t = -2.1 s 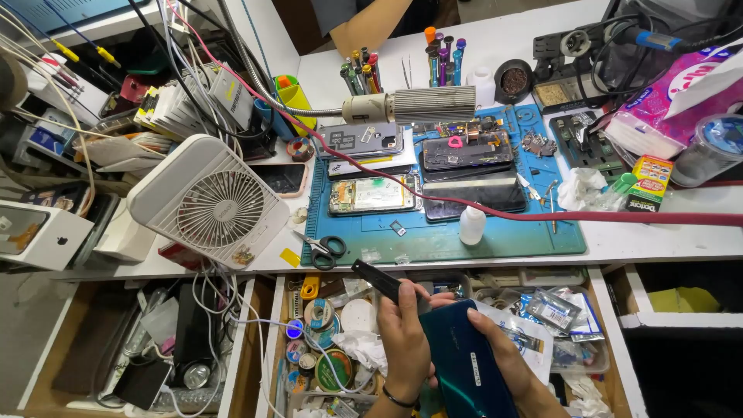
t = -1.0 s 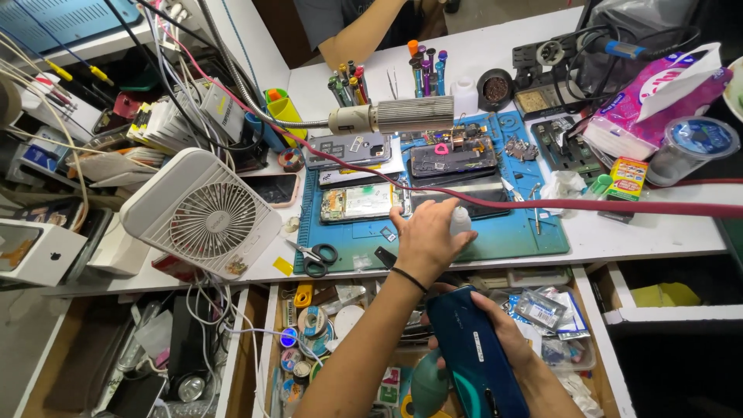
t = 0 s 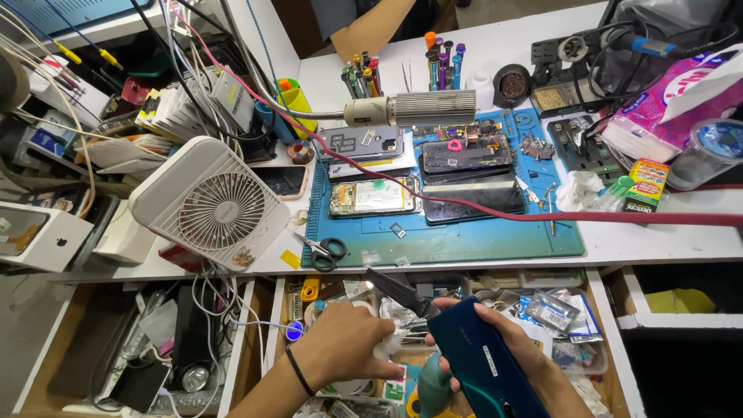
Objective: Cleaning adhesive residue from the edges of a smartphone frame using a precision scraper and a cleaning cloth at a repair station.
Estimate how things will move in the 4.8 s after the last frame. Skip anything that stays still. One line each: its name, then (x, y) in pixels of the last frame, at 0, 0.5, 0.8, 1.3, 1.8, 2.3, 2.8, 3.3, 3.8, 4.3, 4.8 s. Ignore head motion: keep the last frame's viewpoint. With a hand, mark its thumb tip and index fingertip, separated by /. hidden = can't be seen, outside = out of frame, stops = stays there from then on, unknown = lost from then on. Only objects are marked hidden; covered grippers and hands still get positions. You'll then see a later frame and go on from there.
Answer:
blue-green smartphone: (483, 365) (481, 366) (482, 365) (480, 360) (463, 366) (465, 364) (468, 362) (472, 355) (471, 354) (461, 354) (454, 354)
black-handled scraper: (398, 291) (394, 297) (393, 298) (393, 296) (365, 314) (367, 309) (384, 312) (395, 291) (397, 284) (390, 280) (392, 277)
small white squeeze bottle: (389, 343) (389, 346) (389, 344) (389, 333) (519, 219) (513, 225) stops
left hand: (405, 376)/(375, 347) (402, 382)/(369, 347) (400, 381)/(367, 347) (411, 365)/(388, 332) (544, 234)/(528, 210) (511, 261)/(486, 216) (20, 363)/(90, 353) (373, 285)/(394, 272) (390, 284)/(419, 280) (389, 280)/(415, 284) (389, 275)/(415, 282)
right hand: (476, 304)/(433, 304) (473, 307)/(431, 307) (472, 308)/(429, 307) (468, 306)/(428, 306) (446, 318)/(413, 349) (452, 317)/(414, 347) (458, 315)/(415, 317) (471, 304)/(432, 306) (472, 303)/(441, 296) (464, 307)/(425, 323) (461, 305)/(418, 298)

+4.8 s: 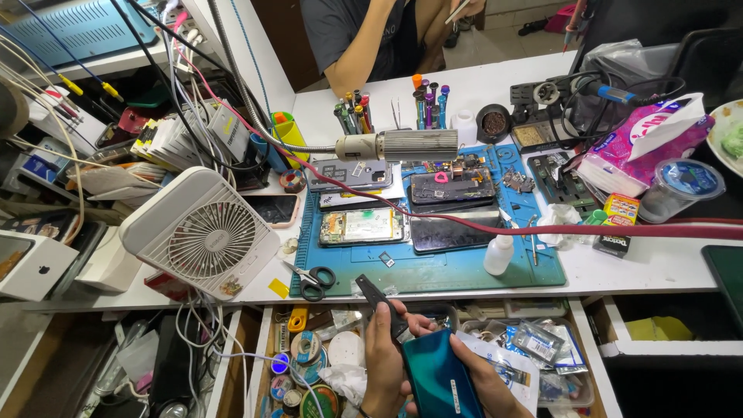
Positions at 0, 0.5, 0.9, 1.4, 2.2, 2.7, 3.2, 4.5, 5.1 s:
blue-green smartphone: (443, 385) (440, 386) (437, 383) (448, 377) (467, 378) (473, 372) (470, 375) (478, 340) (479, 341)
black-handled scraper: (382, 305) (379, 306) (377, 307) (378, 315) (391, 324) (402, 345) (407, 358) (440, 358) (434, 361)
left hand: (379, 304)/(404, 311) (378, 307)/(402, 312) (376, 305)/(400, 313) (386, 308)/(399, 308) (415, 314)/(419, 311) (427, 336)/(432, 336) (441, 350)/(444, 341) (467, 359)/(470, 344) (461, 359)/(465, 346)
right hand: (450, 334)/(407, 327) (447, 334)/(405, 342) (450, 334)/(407, 355) (465, 322)/(425, 316) (485, 317)/(444, 307) (492, 309)/(443, 317) (487, 310)/(460, 300) (477, 343)/(482, 309) (482, 340)/(494, 309)

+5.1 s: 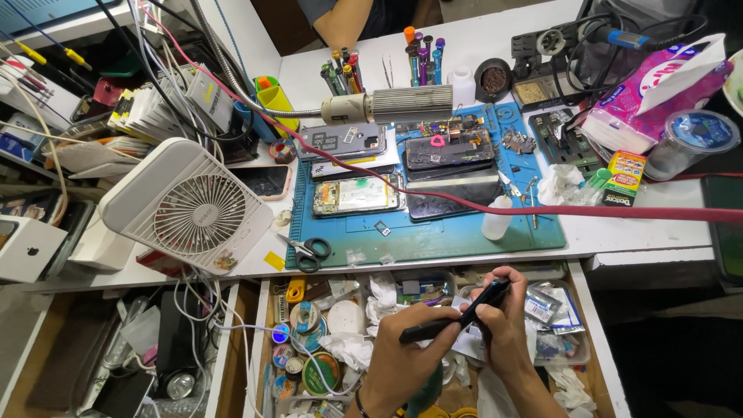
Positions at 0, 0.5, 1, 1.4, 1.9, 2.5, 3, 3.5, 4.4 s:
blue-green smartphone: (477, 308) (475, 315) (471, 328) (467, 341) (469, 333) (471, 332) (468, 332) (463, 335) (455, 347)
black-handled scraper: (430, 330) (401, 338) (370, 332) (382, 331) (417, 252) (429, 241) (420, 246) stops
left hand: (458, 326)/(461, 314) (436, 324)/(438, 313) (391, 316)/(405, 337) (424, 327)/(413, 348) (414, 267)/(406, 249) (427, 269)/(429, 240) (470, 368)/(467, 276) (469, 377)/(485, 291) (443, 351)/(441, 279)
right hand: (480, 306)/(492, 276) (488, 306)/(499, 275) (493, 323)/(493, 272) (447, 371)/(497, 284) (457, 360)/(500, 281) (461, 360)/(503, 280) (457, 359)/(507, 279) (451, 386)/(510, 284) (432, 366)/(505, 313)

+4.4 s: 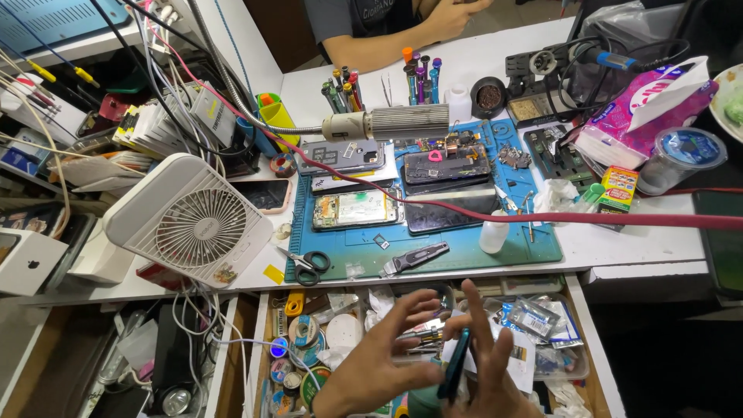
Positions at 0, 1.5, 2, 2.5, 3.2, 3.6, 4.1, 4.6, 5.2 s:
blue-green smartphone: (455, 362) (381, 346) (410, 314) (410, 325) (420, 305) (417, 304) (406, 305) stops
left hand: (443, 366)/(440, 293) (371, 350)/(402, 339) (420, 339)/(410, 280) (417, 343)/(414, 293) (407, 325)/(436, 295) (410, 330)/(382, 297) (425, 339)/(391, 294) (431, 334)/(395, 289) (431, 333)/(391, 288)
right hand: (432, 381)/(504, 329) (412, 360)/(434, 331) (428, 328)/(416, 312) (420, 342)/(419, 330) (439, 317)/(439, 311) (436, 318)/(445, 320) (434, 335)/(428, 329) (428, 339)/(421, 331) (425, 337)/(435, 319)

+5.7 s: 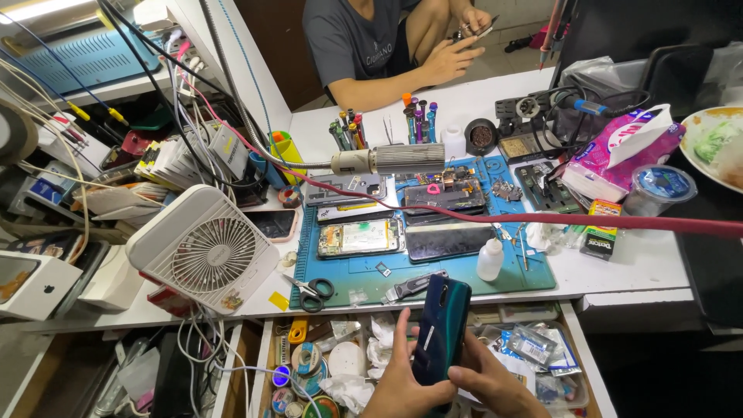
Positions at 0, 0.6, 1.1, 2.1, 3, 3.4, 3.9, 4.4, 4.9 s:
blue-green smartphone: (440, 331) (452, 344) (449, 341) (459, 331) (461, 329) (456, 330) (452, 334) (448, 334) (448, 341)
black-handled scraper: (410, 287) (419, 283) (407, 278) (388, 394) (387, 390) (385, 384) (382, 361) (383, 358) (386, 363)
left hand: (455, 376)/(407, 308) (413, 298)/(410, 282) (404, 293)/(396, 282) (413, 375)/(413, 374) (418, 374)/(416, 374) (419, 378)/(413, 371) (408, 357)/(407, 352) (402, 347)/(407, 349) (411, 362)/(414, 357)
right hand: (449, 362)/(438, 324) (486, 348)/(424, 339) (481, 337)/(420, 336) (486, 329)/(433, 316) (485, 336)/(436, 320) (484, 328)/(431, 328) (481, 331)/(431, 340) (463, 346)/(431, 349) (456, 361)/(431, 341)

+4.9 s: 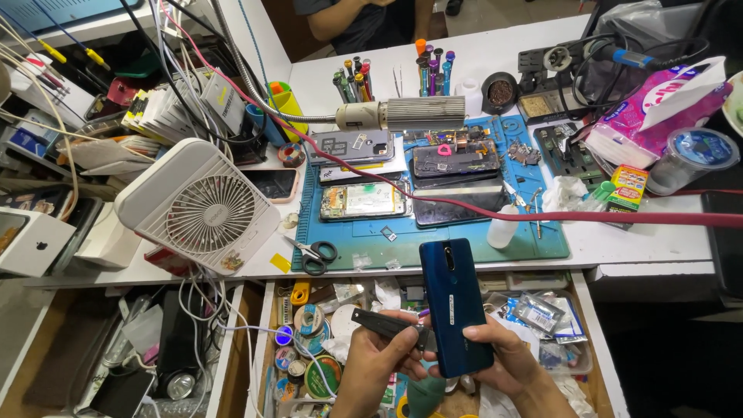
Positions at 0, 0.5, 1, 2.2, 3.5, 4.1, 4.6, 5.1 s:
blue-green smartphone: (455, 307) (456, 304) (461, 295) (458, 295) (451, 326) (456, 300) (448, 305) (443, 317)
black-handled scraper: (391, 327) (391, 321) (403, 288) (399, 290) (377, 291) (381, 295) (385, 299) (380, 322)
small white squeeze bottle: (503, 228) (503, 228) (503, 228) (396, 357) (497, 248) (511, 223) stops
left hand: (417, 327)/(420, 321) (413, 316)/(420, 316) (379, 285)/(361, 273) (422, 378)/(385, 370) (524, 267)/(505, 241) (422, 273)/(403, 283) (408, 307)/(415, 308) (401, 321)/(414, 324)
right hand: (463, 327)/(437, 305) (453, 325)/(435, 308) (455, 310)/(438, 305) (452, 313)/(438, 301) (444, 316)/(431, 310) (451, 315)/(436, 310) (440, 323)/(423, 308) (457, 318)/(418, 322)

